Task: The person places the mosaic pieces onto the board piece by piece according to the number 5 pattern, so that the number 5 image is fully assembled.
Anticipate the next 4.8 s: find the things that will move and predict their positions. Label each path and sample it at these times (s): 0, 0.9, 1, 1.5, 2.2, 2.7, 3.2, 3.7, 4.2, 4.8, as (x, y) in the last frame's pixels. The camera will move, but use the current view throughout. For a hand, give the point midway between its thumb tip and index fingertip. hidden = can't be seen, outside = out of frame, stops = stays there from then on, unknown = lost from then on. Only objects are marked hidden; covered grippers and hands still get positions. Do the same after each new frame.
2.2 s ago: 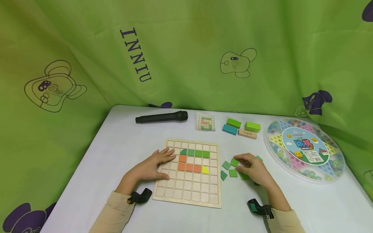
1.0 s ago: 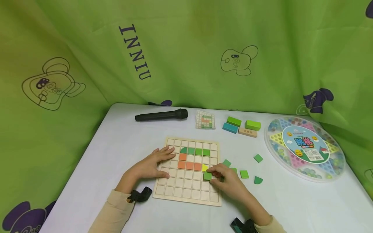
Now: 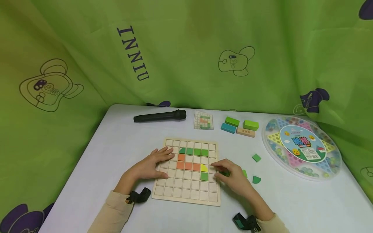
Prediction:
green square tile: (225, 163) (225, 163) (225, 163) (221, 172) (205, 184) stops
dark green quarter-circle tile: (256, 179) (256, 179) (256, 179) (256, 179) (256, 179) (256, 179) (256, 179) (256, 179) (254, 179) (215, 191)
right hand: (213, 171) (225, 164) (225, 164) (222, 174) (205, 187) (204, 188) (221, 180) (257, 179) (254, 181) (214, 194)

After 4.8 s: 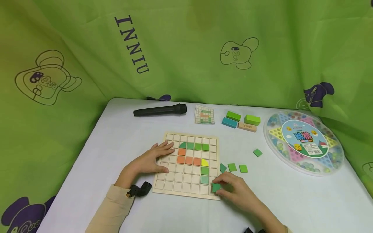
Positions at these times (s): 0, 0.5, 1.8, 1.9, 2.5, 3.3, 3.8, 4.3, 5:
dark green quarter-circle tile: (216, 187) (204, 189) stops
light green square tile: (244, 168) (244, 168) (244, 168) (243, 169) (232, 171) (196, 189) stops
right hand: (214, 189) (202, 191) (239, 169) (243, 170) (232, 174) (194, 192) (194, 191) (199, 187) (233, 168)

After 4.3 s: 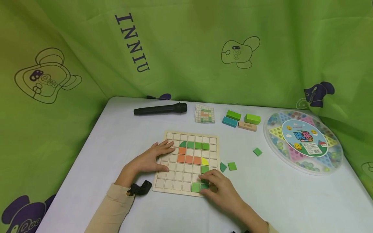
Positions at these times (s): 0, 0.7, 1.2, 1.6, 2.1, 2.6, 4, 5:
light green square tile: (232, 166) (232, 166) (221, 170) (193, 185) (187, 186) stops
dark green quarter-circle tile: (223, 167) (223, 167) (223, 167) (223, 167) (223, 167) (223, 167) (188, 181) (178, 184)
right hand: (200, 186) (234, 167) (222, 173) (193, 187) (186, 189) (200, 179) (187, 183) (177, 187)

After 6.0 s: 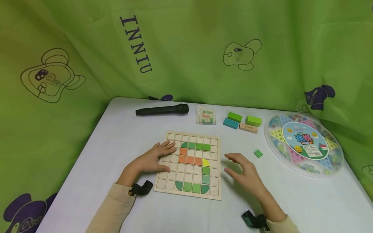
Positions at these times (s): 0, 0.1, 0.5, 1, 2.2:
green square tile: (258, 153) (258, 153) (258, 153) (255, 151) (185, 174)
right hand: (225, 163) (236, 159) (259, 154) (255, 152) (183, 176)

